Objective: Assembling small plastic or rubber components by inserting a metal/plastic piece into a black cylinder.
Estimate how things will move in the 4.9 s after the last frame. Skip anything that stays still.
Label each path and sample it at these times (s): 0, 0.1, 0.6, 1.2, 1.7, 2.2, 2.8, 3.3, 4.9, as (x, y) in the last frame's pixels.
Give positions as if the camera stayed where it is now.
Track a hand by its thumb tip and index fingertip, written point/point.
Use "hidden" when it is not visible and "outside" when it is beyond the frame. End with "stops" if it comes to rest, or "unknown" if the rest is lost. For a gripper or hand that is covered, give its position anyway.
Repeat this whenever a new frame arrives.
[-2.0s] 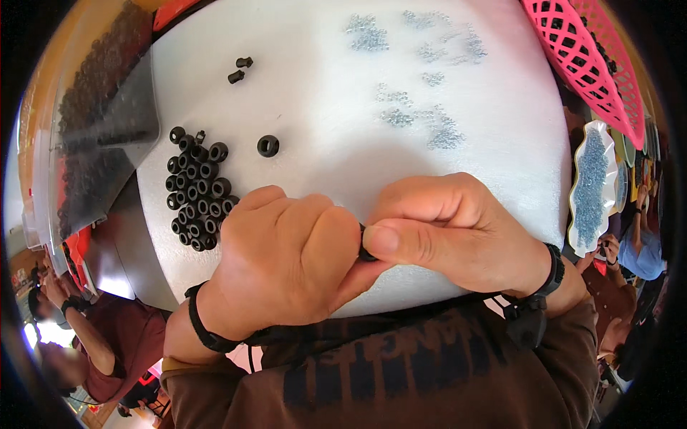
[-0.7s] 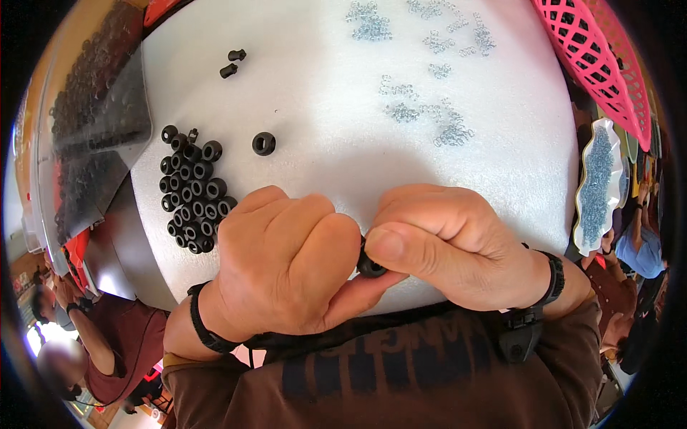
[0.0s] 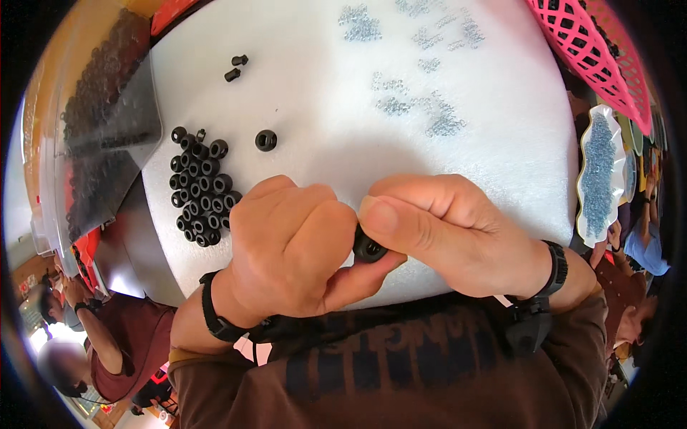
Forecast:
black hollow round housing: (266, 140) (266, 140) (266, 140) (266, 140) (269, 145) (336, 188) (382, 255) (374, 318) (429, 127)
left hand: (386, 235)/(328, 247) (385, 238)/(326, 246) (375, 246)/(333, 233) (285, 184)/(245, 190) (266, 159)/(262, 142) (331, 219)/(319, 163) (334, 240)/(329, 186) (365, 118)/(374, 101) (360, 125)/(372, 106)

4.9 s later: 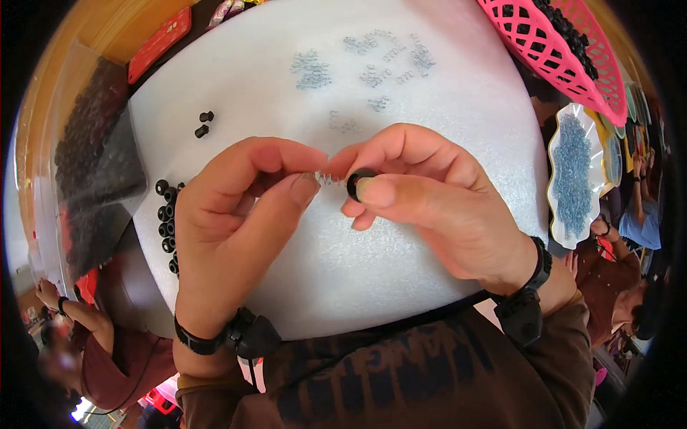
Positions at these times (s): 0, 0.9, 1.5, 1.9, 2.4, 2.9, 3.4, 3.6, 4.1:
black hollow round housing: (361, 183) (353, 211) (373, 200) (388, 192) (374, 198) (358, 211) (353, 220) stops
small black plunger: (202, 131) (202, 131) (202, 131) (202, 131) (207, 134) (320, 207) (337, 216) (340, 221) (347, 221)
small metal spring: (332, 180) (332, 207) (363, 194) (387, 184) (371, 191) (355, 208) hidden hidden hidden
left hand: (306, 184)/(316, 163) (293, 216)/(295, 190) (323, 242)/(355, 198) (187, 139)/(189, 117) (206, 145)/(201, 138) (305, 229)/(300, 188) (311, 233)/(318, 198) (311, 237)/(325, 204) (324, 238)/(336, 202)
right hand: (376, 189)/(358, 171) (379, 210)/(347, 194) (389, 213)/(352, 193) (420, 172)/(375, 178) (403, 179)/(365, 181) (386, 207)/(354, 191) (372, 231)/(347, 207) (366, 236)/(355, 203) (370, 234)/(356, 203)

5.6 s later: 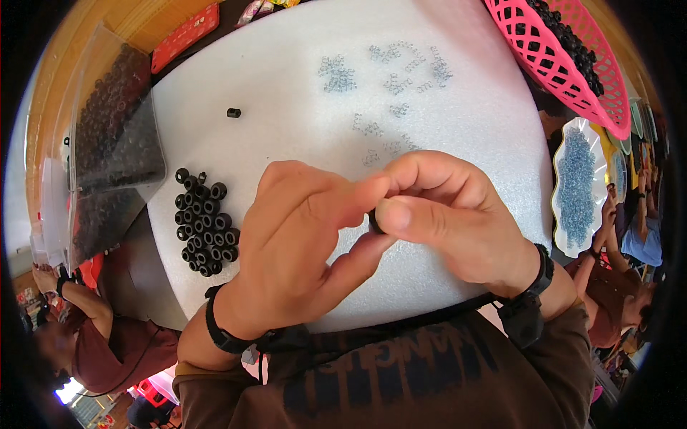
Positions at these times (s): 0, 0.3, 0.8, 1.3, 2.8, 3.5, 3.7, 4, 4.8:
black hollow round housing: (376, 221) (382, 219) (368, 249) (373, 248) (376, 234) (374, 229) (373, 228) (371, 234) (377, 250)
small black plunger: hidden (372, 197) hidden hidden (361, 220) (362, 222) hidden hidden hidden
left hand: (361, 227)/(381, 177) (368, 223)/(363, 169) (355, 249)/(339, 230) (370, 241)/(326, 250) (362, 254)/(337, 228) (355, 247)/(331, 230) (367, 242)/(330, 224) (365, 246)/(326, 230) (368, 261)/(333, 253)
right hand: (394, 210)/(367, 202) (402, 205)/(377, 199) (377, 245)/(371, 236) (385, 232)/(366, 243) (387, 229)/(374, 255) (388, 233)/(370, 242) (388, 232)/(368, 240) (384, 235)/(366, 247) (386, 249)/(379, 259)

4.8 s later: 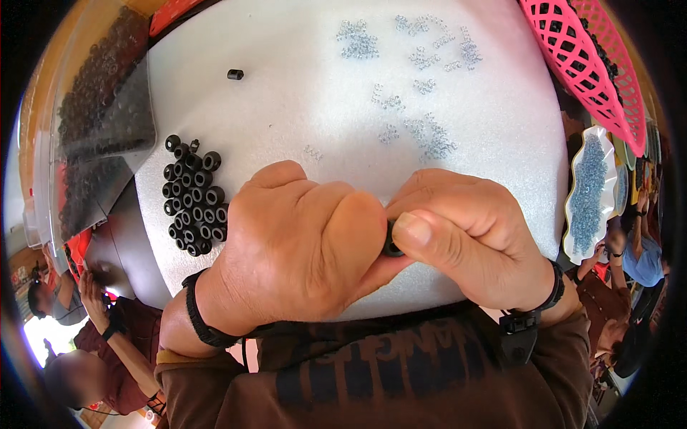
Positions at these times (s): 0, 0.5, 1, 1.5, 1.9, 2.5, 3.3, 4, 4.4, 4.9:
black hollow round housing: (393, 238) (410, 224) (413, 242) (400, 237) (400, 241) (405, 246) hidden hidden hidden hidden
small black plunger: (235, 74) (235, 74) (235, 74) (235, 74) (235, 74) (235, 74) (235, 74) (235, 74) (235, 74) (175, 154)
left hand: (378, 249)/(342, 238) (389, 224)/(347, 229) (412, 243)/(325, 251) (373, 229)/(336, 242) (371, 228)/(337, 242) (395, 263)/(343, 254) (216, 165)/(222, 214) (206, 100)/(209, 86) (214, 94)/(215, 71) (185, 164)/(178, 148)
right hand: (409, 239)/(394, 248) (428, 224)/(389, 228) (434, 264)/(392, 228) (395, 231)/(390, 242) (419, 221)/(410, 250) (435, 222)/(416, 263) unknown

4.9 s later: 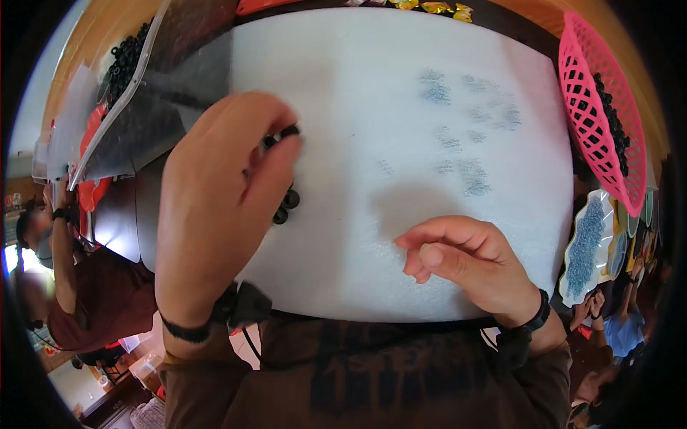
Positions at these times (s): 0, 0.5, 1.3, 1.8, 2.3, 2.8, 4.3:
black hollow round housing: (289, 150) (289, 150) (368, 154) (485, 176) (463, 213) (454, 229) (494, 193)
small black plunger: (289, 132) (299, 260) hidden hidden (422, 217) (422, 217) (399, 228)
small metal spring: (384, 166) (384, 166) (384, 166) (384, 166) (381, 173) (396, 183) (490, 187)
left hand: (285, 144)/(283, 128) (301, 271)/(305, 248) (336, 275)/(348, 267) (381, 239)/(399, 221) (365, 181)/(382, 164) (370, 183)/(385, 177) (372, 236)/(393, 220)
right hand: (428, 256)/(403, 243) (326, 185)/(314, 155) (374, 165)/(376, 153) (508, 156)/(475, 153) (468, 241)/(448, 192) (451, 257)/(437, 204) (507, 197)/(480, 168)

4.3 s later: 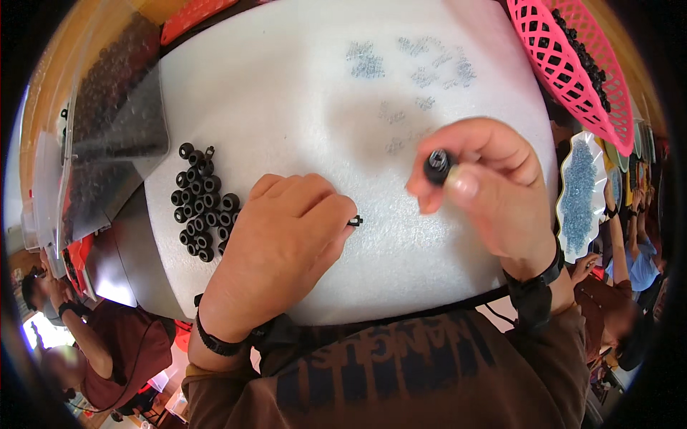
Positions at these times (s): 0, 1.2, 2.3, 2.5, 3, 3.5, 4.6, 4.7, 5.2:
black hollow round housing: (439, 167) (386, 224) (385, 219) (385, 215) (382, 229) (384, 244) (381, 230) (382, 233) (380, 226)
small black plunger: (354, 222) hidden hidden (371, 213) hidden hidden (365, 230) (365, 230) (360, 224)
small metal spring: (438, 160) hidden hidden hidden hidden hidden (378, 229) (378, 232) (375, 226)
left hand: (331, 236)/(347, 215) (340, 230)/(361, 217) (355, 229)/(370, 194) (360, 232)/(369, 193) (356, 236)/(376, 187) (371, 248)/(383, 207) (343, 237)/(364, 204) (350, 238)/(367, 205) (340, 238)/(364, 208)
right hand: (456, 169)/(420, 140) (390, 244)/(383, 213) (411, 212)/(381, 204) (409, 208)/(382, 198) (413, 220)/(380, 209) (407, 229)/(365, 223) (385, 262)/(380, 222) (386, 266)/(379, 224) (391, 250)/(377, 216)

